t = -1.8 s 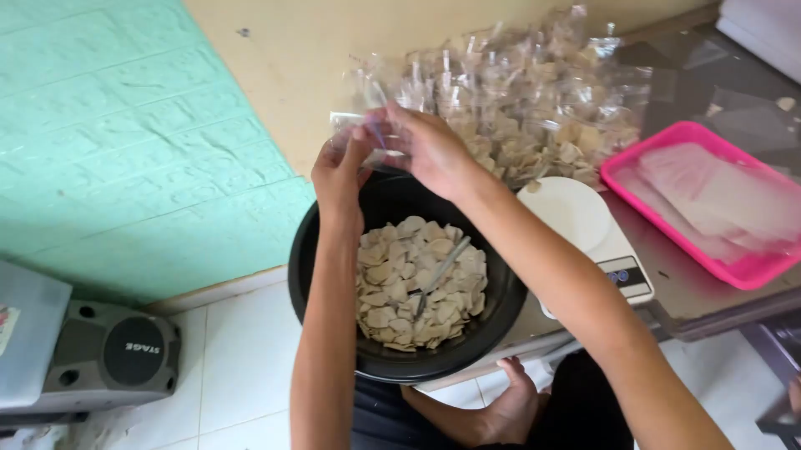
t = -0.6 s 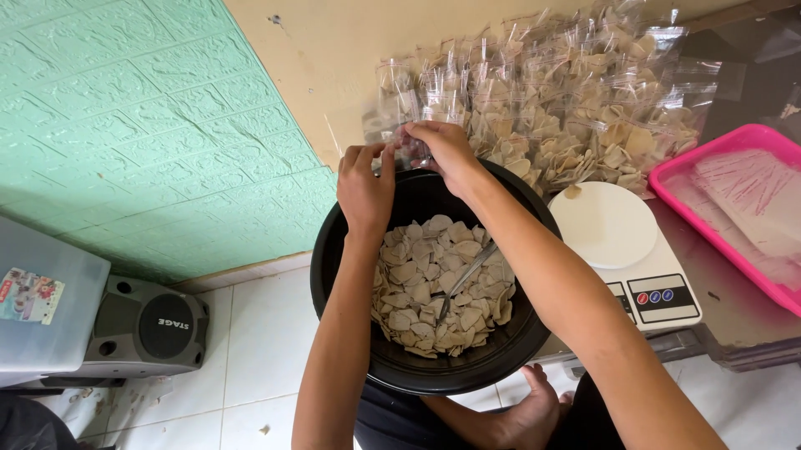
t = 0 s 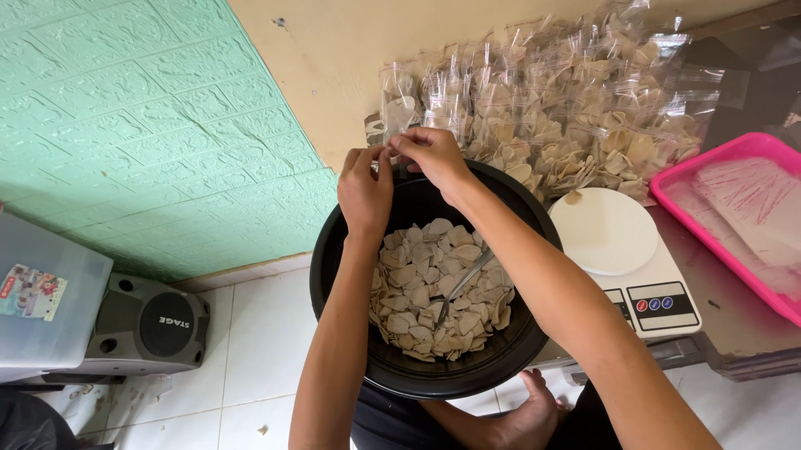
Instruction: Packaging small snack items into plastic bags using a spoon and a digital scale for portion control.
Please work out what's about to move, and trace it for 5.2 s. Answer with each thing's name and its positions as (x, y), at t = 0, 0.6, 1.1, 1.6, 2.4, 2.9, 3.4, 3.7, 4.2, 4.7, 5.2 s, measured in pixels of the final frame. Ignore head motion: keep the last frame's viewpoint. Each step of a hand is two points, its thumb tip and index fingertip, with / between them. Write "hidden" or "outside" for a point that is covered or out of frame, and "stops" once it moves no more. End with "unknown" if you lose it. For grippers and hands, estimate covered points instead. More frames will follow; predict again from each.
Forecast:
clear plastic zip bag: (390, 135) (363, 136) (372, 145) (375, 143) (381, 129) (371, 156) (335, 154) (349, 151) (355, 145) (360, 138) (376, 141)
left hand: (384, 153)/(384, 151) (356, 148)/(361, 134) (367, 142)/(373, 153) (379, 155)/(376, 164) (400, 159)/(401, 153) (319, 135)/(358, 130) (323, 144)/(319, 128) (343, 145)/(334, 119) (359, 143)/(341, 110) (369, 147)/(357, 111) (395, 148)/(401, 132)
right hand: (391, 138)/(391, 138) (380, 166)/(363, 144) (374, 166)/(377, 147) (400, 149)/(401, 139) (403, 153)/(371, 125) (382, 175)/(337, 171) (370, 168)/(355, 155) (377, 131)/(366, 142) (379, 134)/(364, 133) (394, 160)/(369, 123) (388, 140)/(381, 103)

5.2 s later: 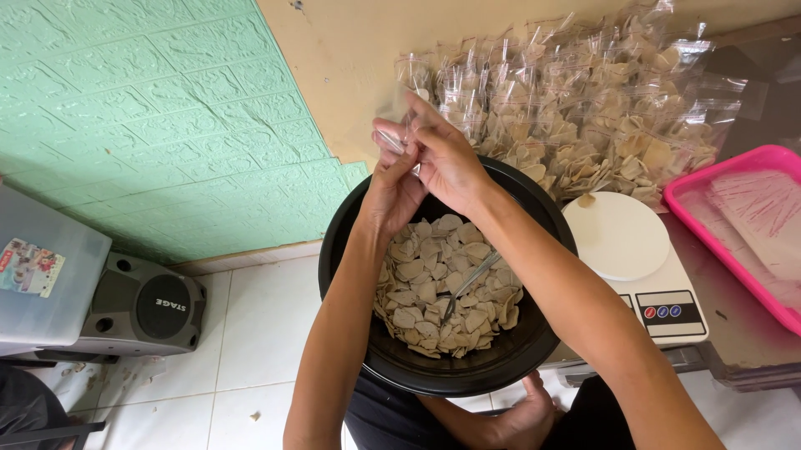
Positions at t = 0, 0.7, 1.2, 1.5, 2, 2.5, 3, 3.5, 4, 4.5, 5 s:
clear plastic zip bag: (396, 130) (377, 149) (353, 148) (356, 146) (344, 147) (348, 146) (344, 146) (337, 147) (335, 151) (359, 151) (363, 151)
metal spoon: (468, 281) (468, 281) (468, 281) (471, 277) (451, 208) (438, 197) (436, 211) (432, 214) (455, 183) (447, 128) (417, 124)
left hand: (414, 139)/(421, 123) (344, 126)/(354, 101) (323, 131)/(328, 110) (325, 131)/(332, 108) (308, 132)/(316, 109) (313, 131)/(321, 109) (313, 131)/(320, 110) (304, 133)/(312, 112) (300, 138)/(306, 119) (328, 136)/(332, 126) (320, 134)/(350, 123)
right hand: (409, 130)/(404, 92) (383, 149)/(361, 141) (472, 245)/(481, 252) (499, 260)/(492, 252) (460, 185)/(461, 193) (445, 177)/(446, 189) (444, 191)/(443, 201) (446, 187)/(448, 192) (493, 152)/(489, 154) (488, 102)/(483, 105) (440, 97)/(435, 102)

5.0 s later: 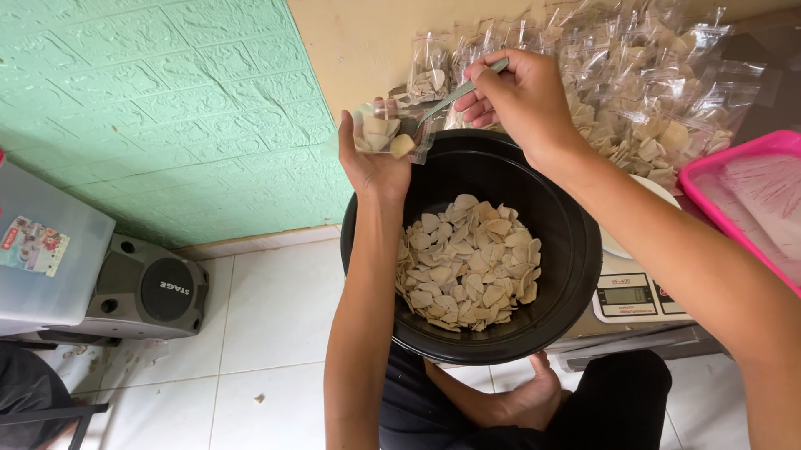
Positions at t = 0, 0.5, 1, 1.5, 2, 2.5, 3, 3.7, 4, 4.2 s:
clear plastic zip bag: (386, 130) (355, 128) (366, 128) (370, 126) (368, 128) (367, 131) (376, 130) stops
metal spoon: (451, 98) (490, 80) (452, 175) (455, 197) (450, 207) (482, 102) (456, 67) (477, 182) (468, 208) (468, 216)
left hand: (344, 111)/(372, 101) (311, 118)/(333, 109) (324, 117)/(341, 113) (329, 113)/(348, 109) (328, 115)/(346, 109) (327, 117)/(347, 112) (331, 118)/(359, 103) (327, 116)/(349, 104) stops
right hand: (472, 72)/(465, 78) (534, 46)/(523, 48) (459, 158)/(454, 162) (460, 166)/(456, 186) (461, 164)/(460, 180) (548, 39)/(531, 58) (518, 19)/(494, 32) (486, 157)/(478, 167) (469, 180)/(466, 197) (471, 183)/(469, 203)

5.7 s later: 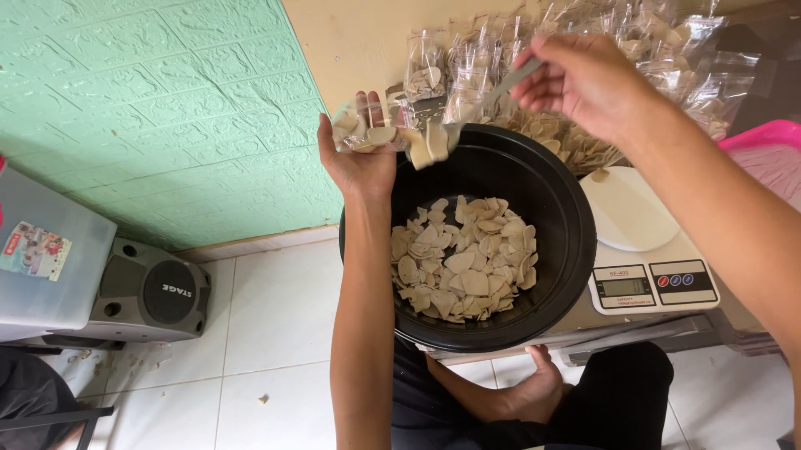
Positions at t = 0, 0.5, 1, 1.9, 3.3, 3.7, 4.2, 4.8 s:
clear plastic zip bag: (372, 126) (378, 124) (363, 127) (371, 125) (373, 126) (388, 123) stops
metal spoon: (486, 100) (432, 79) (494, 89) (451, 208) (474, 177) (491, 76) (445, 81) (426, 97)
left hand: (324, 117)/(347, 102) (329, 116)/(359, 105) (314, 119)/(340, 102) (325, 118)/(349, 105) (325, 118)/(349, 106) (341, 115)/(371, 99) (345, 117)/(380, 102) (345, 115)/(385, 95)
right hand: (532, 49)/(519, 69) (462, 38)/(449, 53) (556, 29)/(525, 48) (458, 174)/(455, 193) (504, 135)/(496, 146) (546, 23)/(528, 39) (482, 29)/(467, 50) (464, 77)/(450, 81)

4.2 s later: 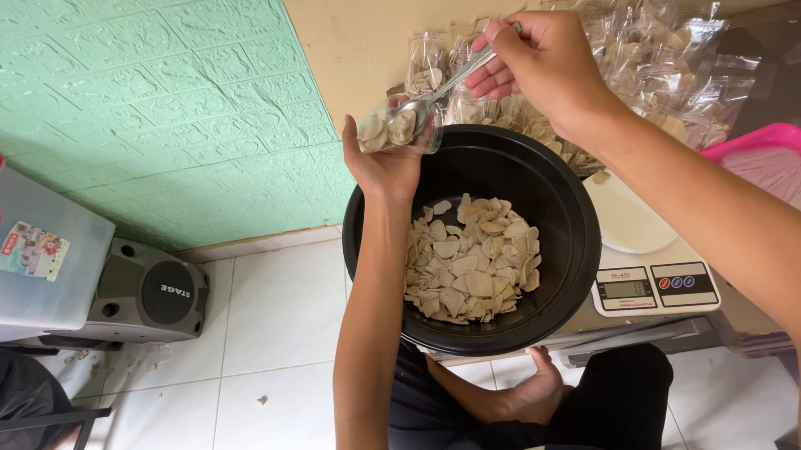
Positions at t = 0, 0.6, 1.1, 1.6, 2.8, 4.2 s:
metal spoon: (451, 82) (433, 98) (446, 92) (470, 175) (437, 210) (448, 81)
left hand: (349, 118)/(384, 102) (349, 115)/(389, 95) (339, 123)/(372, 101) (336, 124)/(360, 107) (344, 120)/(371, 104) (347, 129)/(386, 106)
right hand: (488, 31)/(473, 51) (470, 79)/(456, 83) (501, 69)/(485, 72) (475, 146)/(473, 159) (448, 181)/(440, 196) (479, 57)/(464, 60)

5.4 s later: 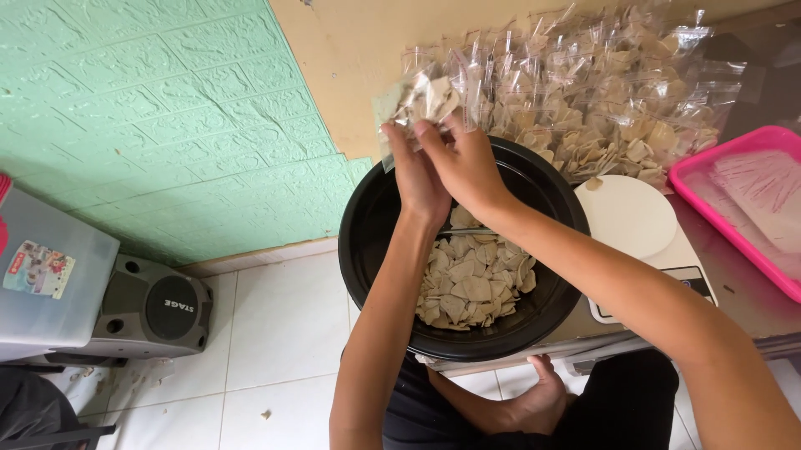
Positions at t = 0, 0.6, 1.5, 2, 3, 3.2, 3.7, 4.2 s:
clear plastic zip bag: (419, 103) (469, 97) (480, 101) (492, 97) (478, 100) (501, 94) (653, 159) (628, 204)
left hand: (379, 112)/(436, 94) (440, 118)/(434, 92) (480, 133)/(469, 108) (482, 134)/(467, 98) (476, 129)/(446, 93) (477, 125)/(437, 87) (447, 114)/(421, 94) (441, 121)/(420, 103)
right hand: (401, 119)/(409, 124) (500, 85)/(501, 100) (493, 93)/(491, 94) (501, 91)/(489, 100) (503, 99)/(497, 98) (528, 90)/(521, 88) (686, 144)/(686, 142) (649, 185)/(648, 181)

